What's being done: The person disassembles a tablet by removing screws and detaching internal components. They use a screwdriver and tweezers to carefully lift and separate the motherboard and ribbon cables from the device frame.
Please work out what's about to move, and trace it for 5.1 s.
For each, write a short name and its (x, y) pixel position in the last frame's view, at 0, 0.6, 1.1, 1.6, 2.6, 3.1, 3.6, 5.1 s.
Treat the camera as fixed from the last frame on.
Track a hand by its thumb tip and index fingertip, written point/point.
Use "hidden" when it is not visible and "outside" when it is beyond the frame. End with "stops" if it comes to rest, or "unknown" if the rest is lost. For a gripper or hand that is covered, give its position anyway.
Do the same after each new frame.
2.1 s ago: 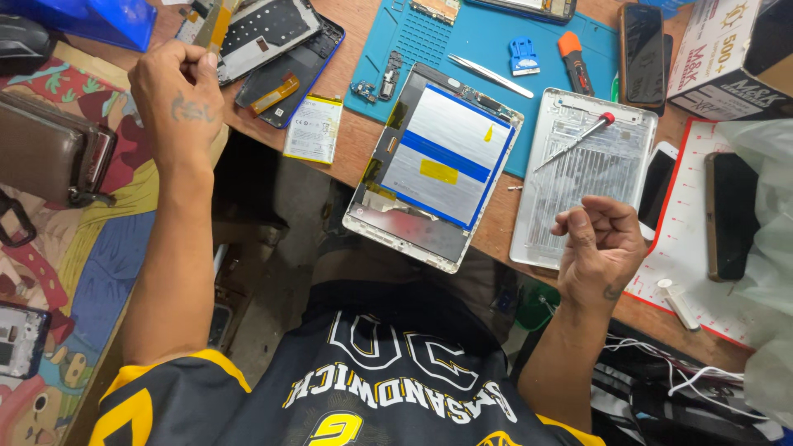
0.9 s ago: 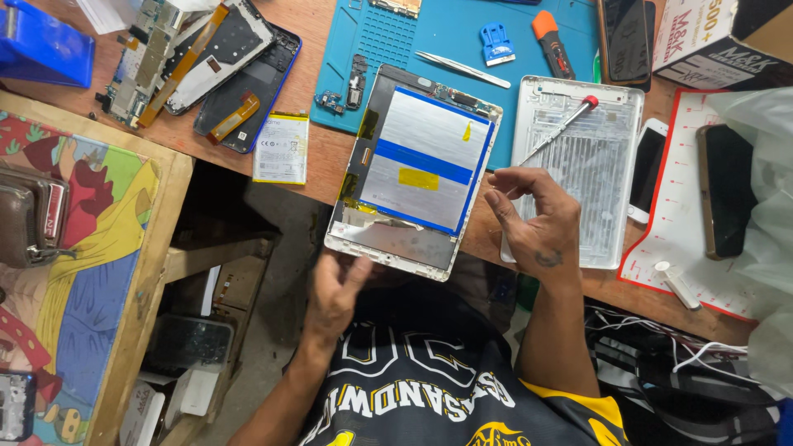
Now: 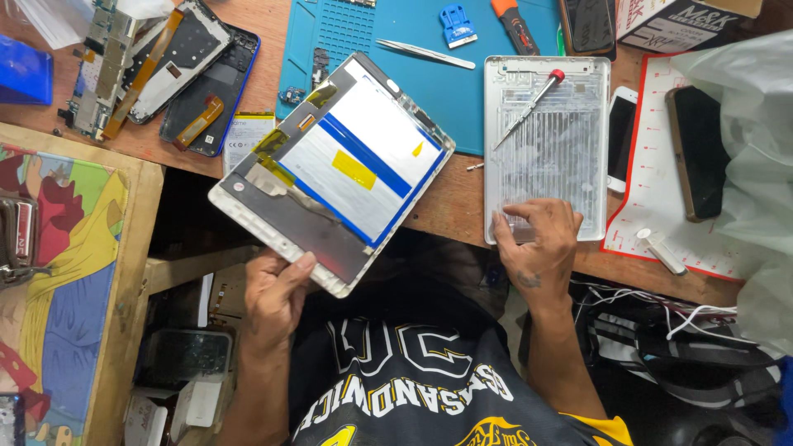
opened tablet with blue-taped battery: (332, 173) (340, 227) (327, 193) (333, 170) (402, 163) (403, 166) (408, 164) (399, 162)
left hand: (306, 263)/(312, 248) (262, 270)/(284, 258) (274, 259)/(270, 240) (292, 198)/(283, 174) (368, 139)/(342, 94) (346, 168)/(335, 132) (340, 161)/(346, 137) (438, 251)/(435, 187)
right hand: (495, 217)/(507, 210) (464, 173)/(469, 167) (532, 153)/(542, 149) (533, 185)/(543, 175) (476, 223)/(488, 205) (479, 219)/(492, 204) (477, 218)/(489, 204) (444, 266)/(470, 220)

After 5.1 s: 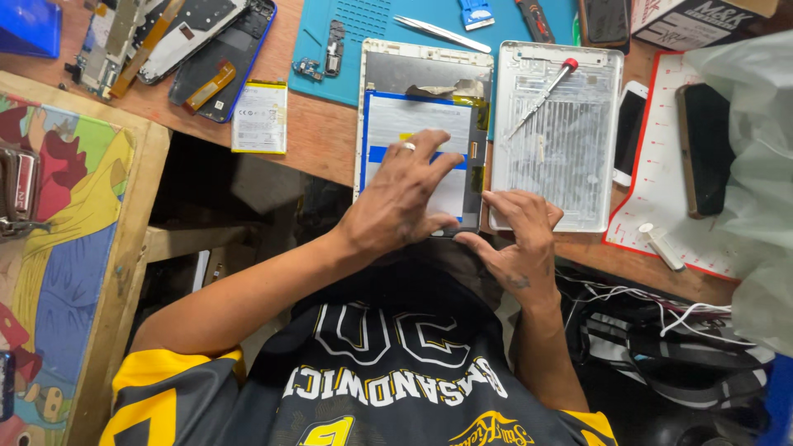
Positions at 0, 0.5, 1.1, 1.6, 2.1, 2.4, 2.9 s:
left hand: (453, 223)/(456, 156) (458, 221)/(468, 164) (472, 213)/(495, 179) (461, 217)/(472, 178) (460, 218)/(465, 193) (459, 218)/(473, 195) (439, 200)/(439, 178)
right hand: (457, 240)/(488, 194) (457, 241)/(478, 209) (461, 236)/(475, 219) (455, 240)/(471, 212) (458, 240)/(470, 211) (455, 244)/(468, 209) (462, 237)/(478, 204)

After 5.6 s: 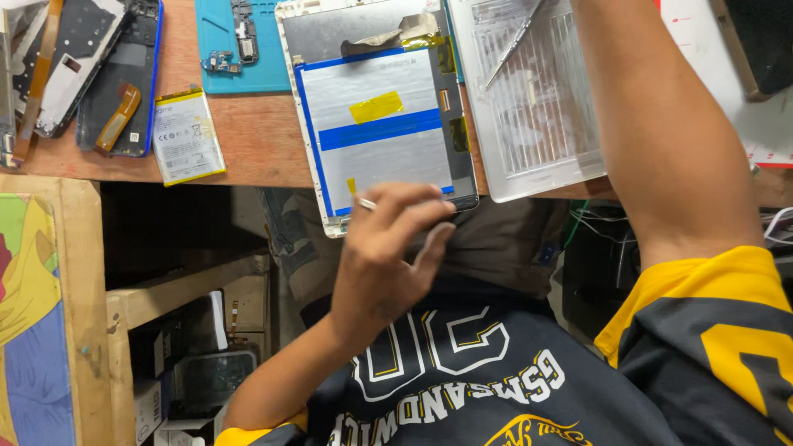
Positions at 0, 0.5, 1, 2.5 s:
opened tablet with blue-taped battery: (377, 109) (377, 109) (377, 109) (381, 127)
orange and black utility knife: hidden hidden (637, 150) (520, 217)
left hand: (447, 231)/(445, 212) (530, 259)/(531, 208) (542, 224)/(540, 181) (429, 212)/(414, 165)

